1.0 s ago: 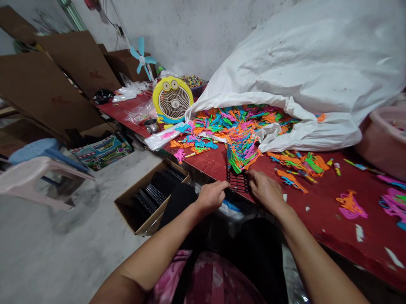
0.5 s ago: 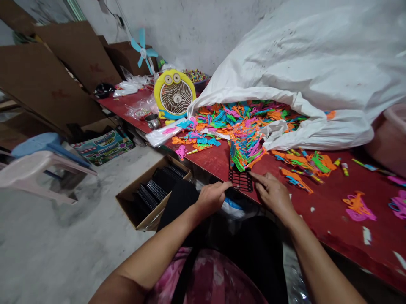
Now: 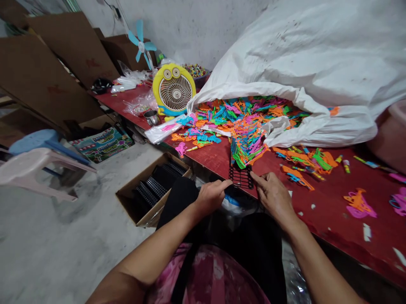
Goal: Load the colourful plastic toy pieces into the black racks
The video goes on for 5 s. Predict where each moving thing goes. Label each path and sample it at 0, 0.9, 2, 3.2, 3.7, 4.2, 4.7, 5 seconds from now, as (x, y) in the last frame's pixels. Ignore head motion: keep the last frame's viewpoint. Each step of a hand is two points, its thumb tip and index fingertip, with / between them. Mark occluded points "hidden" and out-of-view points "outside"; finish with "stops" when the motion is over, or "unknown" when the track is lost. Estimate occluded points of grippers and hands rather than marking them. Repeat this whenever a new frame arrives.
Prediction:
left hand: (222, 190)/(232, 183) (221, 190)/(231, 183) (224, 181)/(232, 176) (225, 180)/(232, 174) (227, 178)/(233, 173) (228, 175)/(233, 169) (237, 181)/(233, 172) (224, 173)/(229, 168)
right hand: (258, 183)/(250, 173) (258, 184)/(251, 174) (258, 183)/(250, 174) (258, 183)/(251, 174) (258, 183)/(250, 174) (260, 185)/(252, 174) (304, 188)/(301, 182) (303, 183)/(305, 179)

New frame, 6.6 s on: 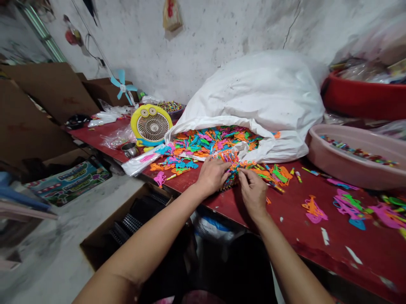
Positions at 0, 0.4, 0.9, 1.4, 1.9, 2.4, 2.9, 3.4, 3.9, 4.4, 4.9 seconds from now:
black plastic rack with toy pieces: (227, 180) (227, 182) (217, 183) stops
pink and orange toy gun bunch: hidden hidden hidden (276, 179) (277, 180) (248, 192) (215, 210) (208, 198) (238, 187) (245, 188) (239, 188)
left hand: (230, 173)/(231, 168) (231, 176)/(232, 165) (205, 202)/(207, 204) (209, 209)/(213, 206) (212, 210)/(216, 203) (228, 218)/(231, 213) (217, 217)/(219, 220) (217, 207)/(212, 214) (207, 197)/(206, 188) (223, 210)/(220, 197) (223, 209)/(219, 197)
right hand: (241, 173)/(237, 171) (248, 177)/(243, 172) (264, 198)/(266, 198) (274, 193)/(275, 192) (283, 192)/(285, 196) (255, 212)/(255, 211) (219, 222)/(217, 216) (214, 219)/(212, 215) (227, 197)/(231, 202) (235, 195)/(238, 207) (228, 195)/(237, 209)

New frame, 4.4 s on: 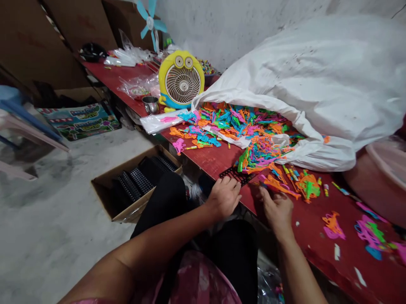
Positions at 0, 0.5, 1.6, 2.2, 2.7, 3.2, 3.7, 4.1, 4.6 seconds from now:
black plastic rack with toy pieces: (247, 169) (247, 167) (246, 165) (244, 165) (245, 166) (250, 168) (257, 163) (252, 171) (255, 168)
pink and orange toy gun bunch: (277, 184) (268, 182) hidden (261, 175) (260, 174) (254, 171) hidden hidden hidden
left hand: (243, 197)/(242, 184) (243, 196)/(241, 184) (241, 195)/(241, 185) (239, 193)/(239, 188) (238, 193)/(238, 187) (248, 187)/(245, 178) (260, 169)/(261, 169) (259, 168)/(259, 166) (264, 165)/(254, 164)
right hand: (261, 187)/(259, 199) (252, 185)/(257, 200) unknown

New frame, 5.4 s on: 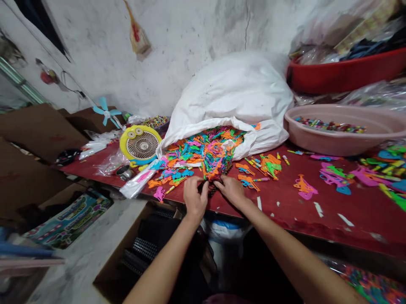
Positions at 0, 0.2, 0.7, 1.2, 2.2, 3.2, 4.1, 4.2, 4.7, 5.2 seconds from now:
black plastic rack with toy pieces: (214, 173) (213, 171) (214, 173) (214, 177) (217, 186) (223, 184) (231, 184) (229, 183) (229, 183) (220, 182)
left hand: (210, 182)/(207, 178) (220, 200)/(216, 188) (215, 199)/(217, 189) (224, 208)/(220, 192) (221, 216)/(220, 202) (245, 228)/(246, 210) (250, 178)/(236, 158) (250, 170)/(237, 149) (239, 165)/(234, 157) (234, 168)/(221, 155)
right hand: (216, 182)/(221, 181) (215, 180)/(220, 181) (215, 179)/(218, 180) (220, 184)/(224, 183) (267, 191)/(266, 191) (277, 192)/(275, 191) (278, 191)/(275, 193) (278, 191)/(276, 193) (278, 192)/(275, 193) (276, 188)/(273, 188)

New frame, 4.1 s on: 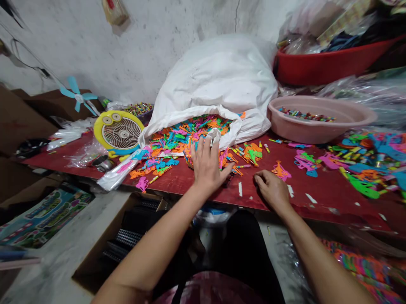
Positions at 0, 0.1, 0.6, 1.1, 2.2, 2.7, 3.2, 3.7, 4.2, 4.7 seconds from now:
black plastic rack with toy pieces: (214, 171) (213, 170) (213, 171) (204, 170) (197, 171) (199, 171) (202, 172) (202, 178) stops
green and orange toy gun bunch: (252, 154) (252, 154) (252, 154) (252, 154) (245, 175) (236, 172) (232, 166) (223, 166) (222, 165) hidden
left hand: (231, 164)/(219, 144) (233, 156)/(220, 136) (223, 152)/(218, 145) (218, 156)/(206, 143) (230, 182)/(232, 171) (228, 188)/(226, 180) (196, 160)/(188, 157) (203, 160)/(191, 161) (203, 159)/(193, 159) (219, 160)/(215, 162)
right hand: (257, 176)/(255, 178) (257, 176)/(255, 178) (257, 177)/(255, 179) (256, 173)/(254, 173) (254, 177)/(255, 175) (229, 184)/(229, 186) (222, 176)/(226, 180) (220, 175)/(223, 180) (218, 176)/(223, 180) (220, 174)/(218, 175)

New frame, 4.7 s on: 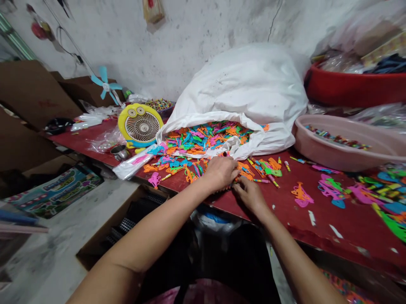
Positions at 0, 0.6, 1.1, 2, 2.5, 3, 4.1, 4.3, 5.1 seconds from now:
black plastic rack with toy pieces: (219, 184) (216, 184) (217, 185) (216, 184) (210, 186) (204, 185) (214, 184) (218, 184) (221, 182)
orange and green toy gun bunch: (271, 167) (271, 167) (271, 167) (271, 167) (271, 167) (271, 167) (272, 168) (274, 177) (243, 192)
left hand: (240, 171)/(235, 172) (233, 167)/(235, 154) (234, 165)/(239, 161) (236, 167)/(235, 167) (224, 174)/(230, 171) (211, 197)/(196, 178) (214, 187)/(213, 175) (214, 186)/(215, 176) (205, 198)/(202, 186)
right hand: (236, 184)/(233, 185) (233, 183)/(236, 166) (236, 185)/(239, 168) (231, 185)/(230, 186) (232, 198)/(229, 194) (217, 211)/(214, 200) (271, 181)/(273, 183) (257, 189)/(257, 187) (229, 196)/(235, 203)

